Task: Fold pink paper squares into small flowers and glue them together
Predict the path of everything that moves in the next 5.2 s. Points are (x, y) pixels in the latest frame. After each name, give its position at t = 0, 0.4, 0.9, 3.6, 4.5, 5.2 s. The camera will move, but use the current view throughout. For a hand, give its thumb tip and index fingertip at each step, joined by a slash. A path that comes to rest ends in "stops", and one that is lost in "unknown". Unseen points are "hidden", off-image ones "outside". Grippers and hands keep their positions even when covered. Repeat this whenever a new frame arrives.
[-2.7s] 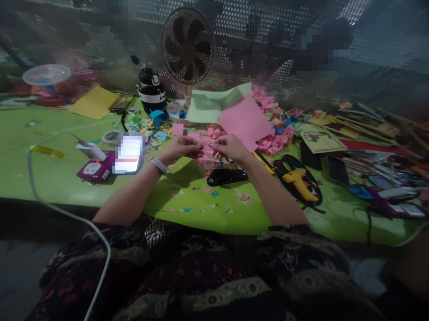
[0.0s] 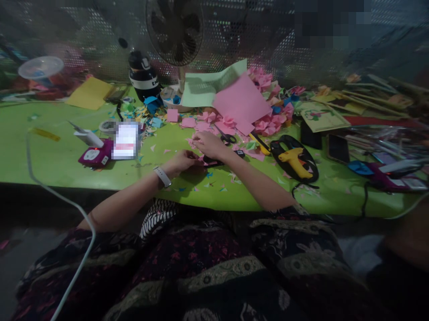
small pink paper flower: (201, 161) (202, 162) (202, 162) hidden (203, 160) (202, 133)
left hand: (206, 163)/(201, 161) (205, 163)/(200, 161) (204, 163)/(200, 161) (230, 144)/(229, 147) (206, 164)/(205, 158) (199, 135)/(196, 138)
right hand: (193, 141)/(193, 143) (195, 142)/(194, 144) (194, 142)/(195, 145) (196, 157)/(192, 145) (213, 162)/(211, 160) (206, 134)/(209, 136)

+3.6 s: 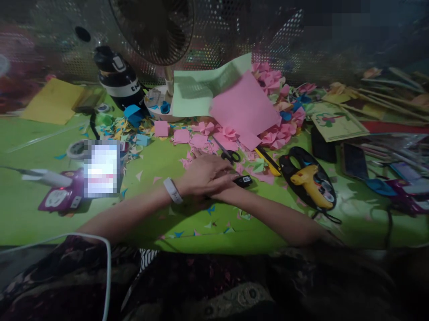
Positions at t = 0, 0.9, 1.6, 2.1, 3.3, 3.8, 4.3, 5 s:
small pink paper flower: hidden (201, 191) (197, 160) (194, 153) (192, 154) (193, 153) (195, 155) (195, 161)
black stapler: (231, 181) (224, 189) stops
left hand: (234, 176)/(232, 174) (204, 196)/(203, 188) (193, 166)/(190, 165) (192, 155)/(189, 158) (191, 155)/(191, 155) (193, 156)/(191, 158) (194, 156)/(194, 160) (200, 173)/(198, 164)
right hand: (192, 181)/(186, 166) (213, 195)/(210, 192) (203, 161)/(206, 162) (200, 163)/(203, 157) (195, 163)/(200, 157) (198, 164)/(201, 160) (200, 163)/(203, 160) (200, 169)/(197, 159)

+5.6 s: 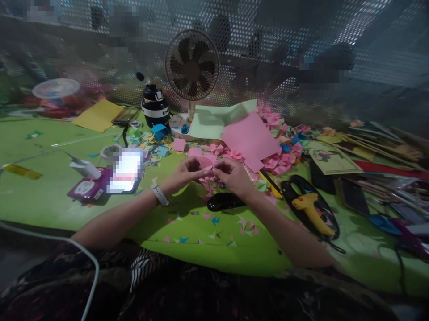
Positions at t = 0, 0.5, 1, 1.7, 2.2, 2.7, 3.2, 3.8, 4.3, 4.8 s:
left hand: (211, 172)/(204, 170) (206, 169)/(209, 165) (206, 169)/(210, 165) (204, 169)/(210, 165) (206, 172)/(211, 168) (207, 175)/(210, 170) (206, 170)/(207, 162) (204, 169)/(209, 165) (206, 170)/(209, 170) (207, 172)/(212, 169)
right hand: (211, 169)/(214, 170) (207, 174)/(209, 173) (214, 168)/(218, 165) (213, 170)/(215, 167) (215, 173)/(213, 161) (214, 173)/(209, 168) (214, 170)/(212, 165) (215, 168)/(210, 168) (212, 170)/(207, 171) (212, 171)/(206, 164)

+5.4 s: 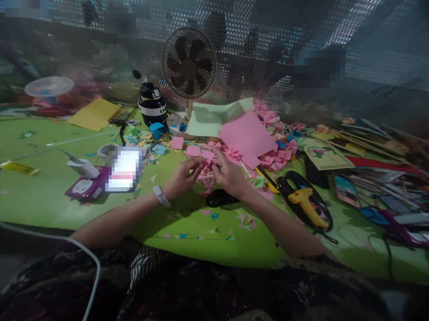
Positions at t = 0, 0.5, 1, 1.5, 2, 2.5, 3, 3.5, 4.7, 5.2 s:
left hand: (205, 166)/(208, 167) (199, 155)/(199, 163) (199, 158)/(199, 164) (202, 160)/(203, 166) (203, 161)/(204, 165) (204, 161)/(202, 165) (203, 161)/(202, 167) (202, 155)/(202, 161) (197, 160)/(201, 156) (197, 160)/(200, 153)
right hand: (213, 166)/(207, 146) (211, 164)/(212, 149) (212, 164)/(211, 154) (210, 161)/(208, 156) (209, 160)/(209, 153) (210, 161)/(209, 153) (211, 162)/(207, 164) (210, 163)/(211, 166) stops

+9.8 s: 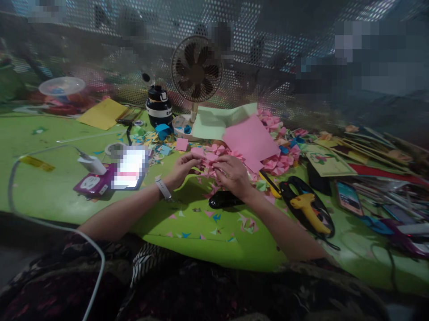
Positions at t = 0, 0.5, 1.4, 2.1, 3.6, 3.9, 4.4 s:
small pink paper flower: (208, 163) (208, 168) (210, 167) (216, 156) stops
left hand: (202, 162)/(203, 160) (207, 169)/(209, 167) (210, 179)/(212, 180) (214, 168)/(213, 169) (208, 159)/(209, 167) stops
right hand: (215, 169)/(210, 166) (212, 171)/(208, 170) (213, 171)/(209, 173) (220, 161)/(220, 159) (220, 164)/(217, 161) stops

